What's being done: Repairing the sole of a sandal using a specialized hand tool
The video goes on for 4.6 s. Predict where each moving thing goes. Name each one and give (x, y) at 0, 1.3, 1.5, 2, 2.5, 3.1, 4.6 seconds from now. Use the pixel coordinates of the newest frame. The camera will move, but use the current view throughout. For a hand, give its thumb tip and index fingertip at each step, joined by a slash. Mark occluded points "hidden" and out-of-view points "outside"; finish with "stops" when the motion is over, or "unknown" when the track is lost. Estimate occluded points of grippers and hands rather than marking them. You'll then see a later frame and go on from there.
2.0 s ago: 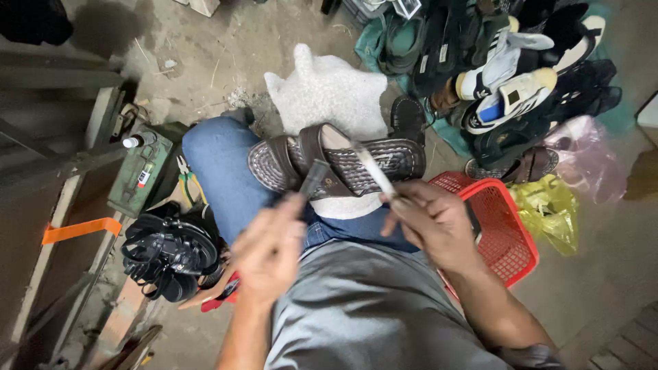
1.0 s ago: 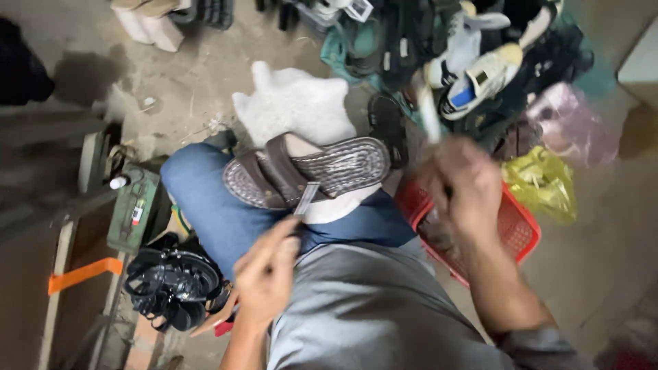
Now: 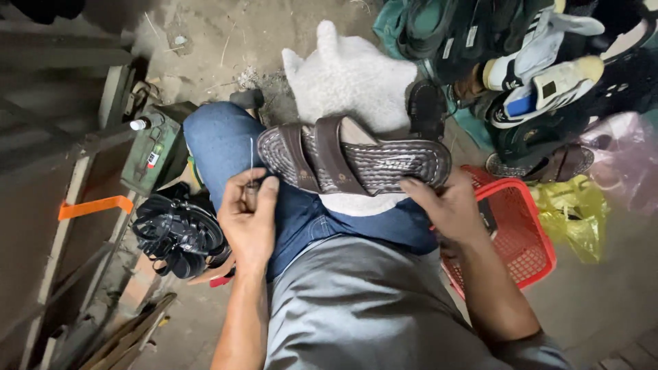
brown two-strap sandal: (353, 161) (329, 184) (323, 181) (330, 177) (368, 173) (365, 179) (373, 195)
wooden-handled stitching awl: (252, 183) (282, 174) (274, 185) (279, 175) (243, 215) (288, 240) (342, 190)
left hand: (271, 184)/(261, 174) (306, 182)/(278, 163) (299, 196)/(275, 173) (304, 182)/(283, 164) (250, 225)/(248, 204) (273, 271)/(274, 242) (334, 230)/(338, 193)
right hand: (401, 183)/(404, 175) (366, 196)/(367, 198) (372, 184)/(374, 193) (353, 187)/(358, 180) (425, 190)/(413, 204) (443, 176)/(426, 199) (408, 200)/(413, 226)

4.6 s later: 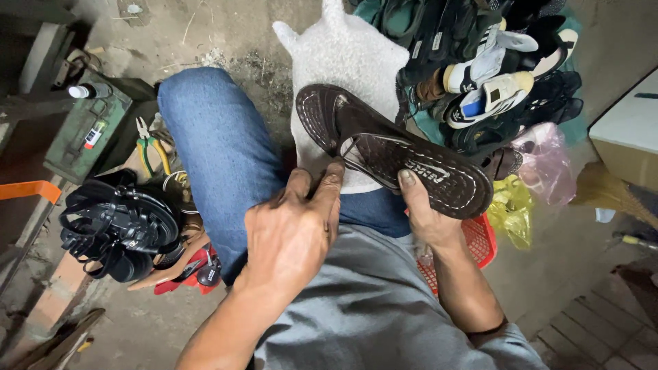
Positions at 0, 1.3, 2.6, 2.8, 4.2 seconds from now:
brown two-strap sandal: (389, 150) (275, 197) (284, 200) (285, 199) (261, 167)
wooden-handled stitching awl: (341, 157) hidden hidden hidden (340, 240)
left hand: (332, 200)/(338, 161) (239, 200)/(227, 220) (264, 187)/(266, 197) (265, 186)/(266, 199) (369, 242)/(375, 242)
right hand: (405, 168)/(408, 195) (292, 247)/(300, 177) (329, 199)/(316, 154) (326, 206)/(318, 154) (565, 90)/(515, 72)

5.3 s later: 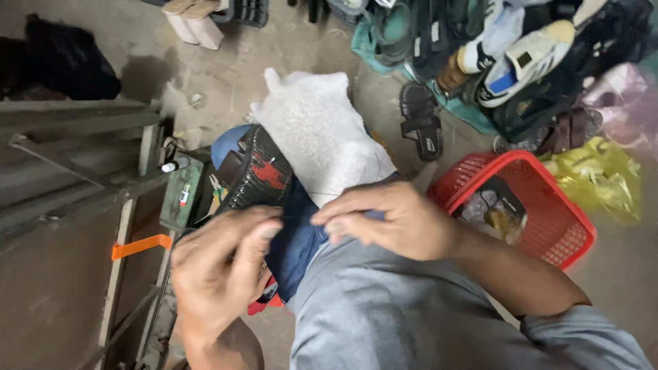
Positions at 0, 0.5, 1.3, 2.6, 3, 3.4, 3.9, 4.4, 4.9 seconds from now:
brown two-strap sandal: (255, 177) (255, 177) (273, 199) (262, 203) (272, 200) (275, 197) (292, 184) (289, 175) (286, 181)
wooden-handled stitching awl: hidden hidden (241, 199) (236, 210) (220, 245) (266, 207) hidden hidden hidden
dark sewing thread: (298, 217) (308, 186) (332, 131) (316, 139) (311, 152) (306, 163) (264, 188) (264, 197) (330, 157)
left hand: (274, 224)/(277, 223) (212, 196)/(205, 167) (254, 192)/(240, 197) (259, 207)/(229, 191) (236, 237)/(229, 239) (278, 194)/(274, 181) (250, 200)/(267, 199) (230, 223)/(237, 238) (186, 250)/(207, 256)
right hand: (334, 224)/(314, 223) (383, 149)/(373, 166) (291, 171)/(285, 163) (294, 188)/(255, 171) (328, 192)/(303, 160) (298, 286)/(277, 195) (312, 225)/(299, 183) (308, 224)/(299, 163) (352, 151)/(354, 144)

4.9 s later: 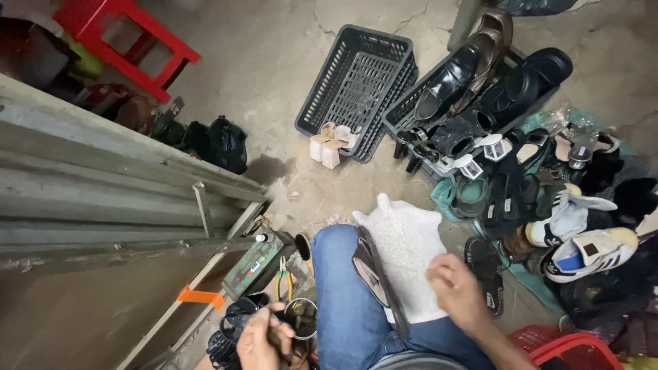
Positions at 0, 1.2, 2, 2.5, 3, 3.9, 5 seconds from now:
brown two-strap sandal: (378, 277) (378, 277) (406, 266) (406, 267) (410, 266) (379, 279) (402, 270)
wooden-handled stitching awl: hidden (320, 319) (342, 305) (366, 310) (293, 348) (276, 359) hidden
dark sewing thread: (409, 274) hidden hidden hidden hidden (406, 299) (406, 299)
left hand: (265, 312)/(278, 325) (341, 305)/(343, 316) (362, 296)/(362, 285) (386, 312)/(389, 314) (317, 341)/(323, 339) (299, 344)/(298, 342) (306, 352)/(309, 369)
right hand: (428, 277)/(431, 271) (415, 293)/(397, 285) (441, 280)/(443, 285) (439, 284)/(438, 270) (452, 286)/(463, 277) (461, 279)/(466, 264) (424, 293)/(424, 264)

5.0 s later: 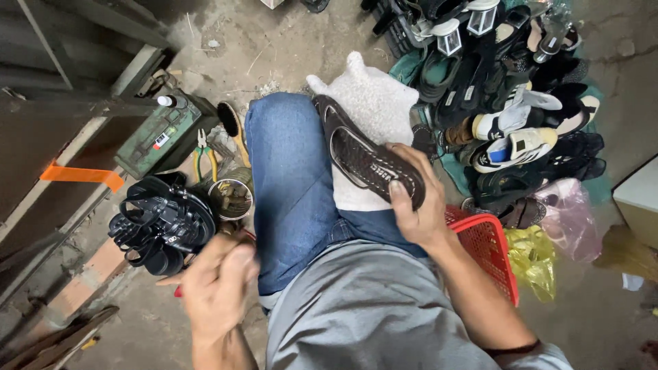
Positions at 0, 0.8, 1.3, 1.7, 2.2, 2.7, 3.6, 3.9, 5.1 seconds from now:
brown two-strap sandal: (366, 156) (384, 143) (406, 152) (430, 162) (408, 232) (352, 211) (343, 141) (353, 136) (354, 138)
wooden-handled stitching awl: hidden hidden hidden hidden outside outside (318, 142) (311, 145) (322, 147)
right hand: (394, 185)/(394, 151) (445, 154)/(434, 165) (474, 163)/(458, 167) (492, 184)/(471, 179) (467, 262)/(461, 266) (394, 229)/(389, 236) (366, 146)/(366, 153) (380, 133)/(379, 141) (376, 129)/(377, 156)

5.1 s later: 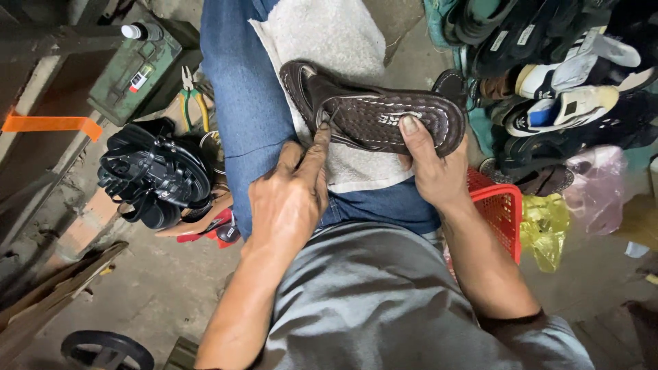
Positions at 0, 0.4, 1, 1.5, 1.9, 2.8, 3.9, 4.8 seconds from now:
brown two-strap sandal: (370, 113) (367, 120) (301, 163) (311, 168) (313, 167) (285, 182) (288, 178) (306, 167)
wooden-handled stitching awl: (328, 123) (327, 126) hidden hidden hidden (247, 180) hidden (267, 186)
dark sewing thread: (255, 150) (255, 150) (255, 150) (312, 157) (351, 161) hidden (336, 145) hidden
left hand: (317, 162)/(333, 134) (315, 166)/(330, 145) (264, 174)/(261, 187) (265, 176)/(263, 191) (276, 168)/(271, 186) (264, 171)/(268, 178) (276, 163)/(266, 112) (262, 190)/(272, 206)
right hand: (401, 108)/(397, 142) (388, 133)/(382, 136) (342, 197)/(325, 151) (348, 198)/(330, 151) (350, 188)/(333, 148) (346, 153)/(347, 150) (357, 141)/(345, 141) (283, 239)/(289, 165)

